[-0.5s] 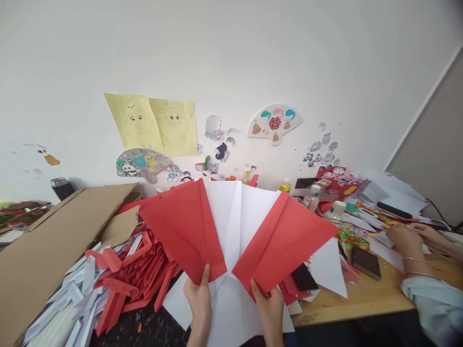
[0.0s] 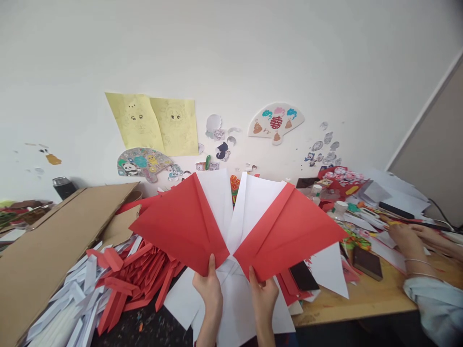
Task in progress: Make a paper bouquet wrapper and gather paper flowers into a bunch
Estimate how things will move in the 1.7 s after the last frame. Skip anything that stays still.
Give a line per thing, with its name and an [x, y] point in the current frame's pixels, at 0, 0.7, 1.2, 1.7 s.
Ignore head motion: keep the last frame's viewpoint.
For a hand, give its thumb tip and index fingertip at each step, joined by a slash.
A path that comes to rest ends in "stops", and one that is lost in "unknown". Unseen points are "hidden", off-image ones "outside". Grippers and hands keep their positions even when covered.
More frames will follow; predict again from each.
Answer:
red folded paper sheet: [184, 226] [190, 224] [188, 231] [203, 262]
red folded paper sheet: [288, 232] [288, 233] [282, 235] [277, 267]
white folded paper sheet: [216, 204] [222, 207] [217, 213] [224, 238]
white folded paper sheet: [252, 209] [253, 209] [247, 216] [249, 240]
left hand: [212, 254]/[207, 252] [212, 255]/[208, 254] [210, 264]/[205, 261] [214, 287]/[212, 286]
right hand: [251, 266]/[254, 264] [254, 266]/[257, 266] [254, 274]/[257, 274] [257, 296]/[259, 301]

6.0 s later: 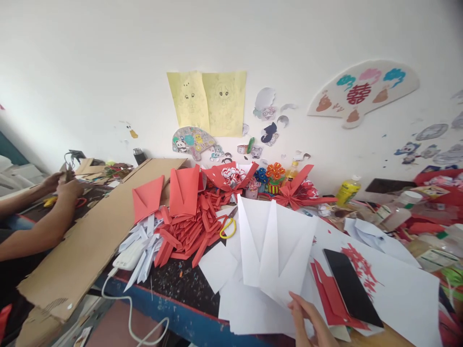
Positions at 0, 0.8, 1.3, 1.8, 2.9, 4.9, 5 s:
blue hot glue gun: hidden [228, 230] [241, 218] [227, 224] [221, 239] [238, 226] [237, 223]
small red paper scrap: hidden [256, 223] [263, 214] [256, 221] [256, 242] hidden hidden
right hand: [296, 304]/[291, 299] [266, 295]/[274, 270] [283, 295]/[277, 272] [287, 279]/[288, 262] [271, 246]/[270, 251] [216, 303]/[213, 292] [249, 299]/[247, 287]

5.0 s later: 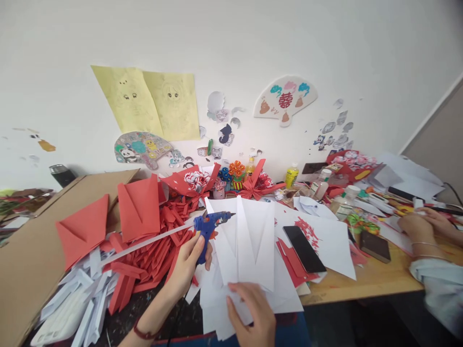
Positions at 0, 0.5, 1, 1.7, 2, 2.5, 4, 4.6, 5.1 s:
white folded paper sheet: [255, 243] [256, 241] [254, 250] [218, 255] [214, 263] [228, 254] [254, 262] stops
blue hot glue gun: [207, 228] [202, 228] [197, 228] [164, 238] [158, 240] [155, 242] [198, 220] [197, 229] [198, 249]
left hand: [206, 238]/[208, 255] [200, 236]/[204, 254] [194, 238]/[198, 257] [165, 247]/[169, 265] [160, 251]/[164, 265] [156, 252]/[162, 265] [198, 226]/[199, 235] [195, 234]/[196, 245] [194, 256]/[188, 274]
right hand: [232, 301]/[227, 289] [251, 270]/[239, 257] [251, 293]/[238, 278] [219, 309]/[209, 296] [220, 307]/[223, 274] [233, 258]/[239, 261] [259, 255]/[268, 246] [258, 258]/[265, 249] [260, 265]/[267, 255]

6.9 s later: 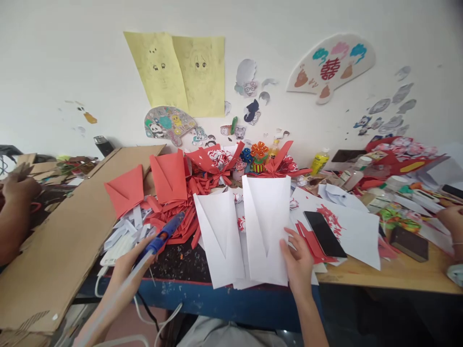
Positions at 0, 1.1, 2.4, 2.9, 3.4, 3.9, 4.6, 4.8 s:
white folded paper sheet: [219, 237] [219, 237] [219, 237] [219, 235] [219, 233] [222, 232] [260, 228] [258, 228]
white folded paper sheet: [266, 229] [247, 232] [280, 220] stops
blue hot glue gun: [161, 241] [172, 246] [175, 241] [173, 243] [173, 242] [160, 250] [193, 249] [192, 249]
left hand: [156, 251]/[157, 241] [167, 255]/[170, 242] [170, 250]/[173, 241] [169, 251]/[172, 242] [170, 251]/[172, 243] [155, 263]/[157, 250] [185, 260]/[190, 243] [180, 259]/[186, 242]
right hand: [282, 241]/[286, 231] [261, 238]/[265, 229] [227, 291]/[225, 289] [216, 277]/[207, 290] [217, 268]/[208, 285] [216, 278]/[208, 289] [261, 270]/[252, 285] [256, 275]/[256, 300]

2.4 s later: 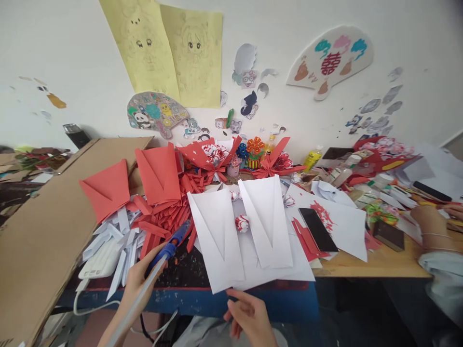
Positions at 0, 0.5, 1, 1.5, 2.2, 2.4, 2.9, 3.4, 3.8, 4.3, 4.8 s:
white folded paper sheet: [218, 239] [218, 238] [219, 235] [224, 236] [262, 229] [260, 230] [255, 222] stops
blue hot glue gun: [171, 249] [169, 250] [170, 250] [154, 260] [192, 257] [191, 257] [174, 258] [184, 260] [197, 262] [202, 257] [209, 248]
left hand: [165, 258]/[167, 246] [163, 259]/[166, 247] [164, 260]/[166, 249] [148, 275]/[149, 258] [182, 268]/[187, 248] [177, 268]/[182, 248] [162, 272]/[167, 251] [169, 269]/[177, 249] [184, 268]/[193, 250] [189, 263]/[197, 247] [195, 255]/[202, 242]
right hand: [230, 298]/[224, 293] [218, 285]/[207, 297] [219, 275]/[208, 292] [219, 288]/[209, 298] [265, 274]/[254, 288] [260, 280]/[259, 304] [226, 248]/[219, 249] [225, 226]/[219, 230] [217, 223]/[213, 227] [217, 219]/[212, 222] [216, 215]/[212, 221]

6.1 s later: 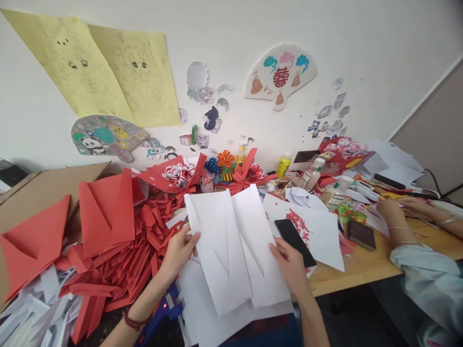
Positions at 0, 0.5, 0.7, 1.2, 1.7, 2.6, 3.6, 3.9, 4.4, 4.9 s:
white folded paper sheet: [218, 251] [216, 257] [210, 256] [207, 258] [207, 259] [205, 256] [206, 255] [206, 255] [207, 265] [176, 278]
white folded paper sheet: [260, 246] [260, 251] [252, 251] [248, 251] [249, 255] [247, 255] [248, 255] [248, 254] [254, 259] [240, 254]
left hand: [202, 233]/[201, 231] [199, 236]/[195, 241] [198, 237]/[193, 243] [196, 238]/[190, 245] [195, 238]/[190, 247] [195, 238]/[191, 244] [196, 237]/[194, 242] [202, 241]/[198, 240] [202, 248]/[199, 246] [175, 255]/[175, 253]
right hand: [272, 246]/[271, 243] [274, 250]/[273, 246] [264, 248]/[266, 246] [260, 249]/[262, 247] [262, 252]/[262, 251] [258, 253]/[267, 246] [256, 253]/[268, 242] [256, 254]/[269, 242] [263, 263]/[277, 247] [249, 262]/[259, 240]

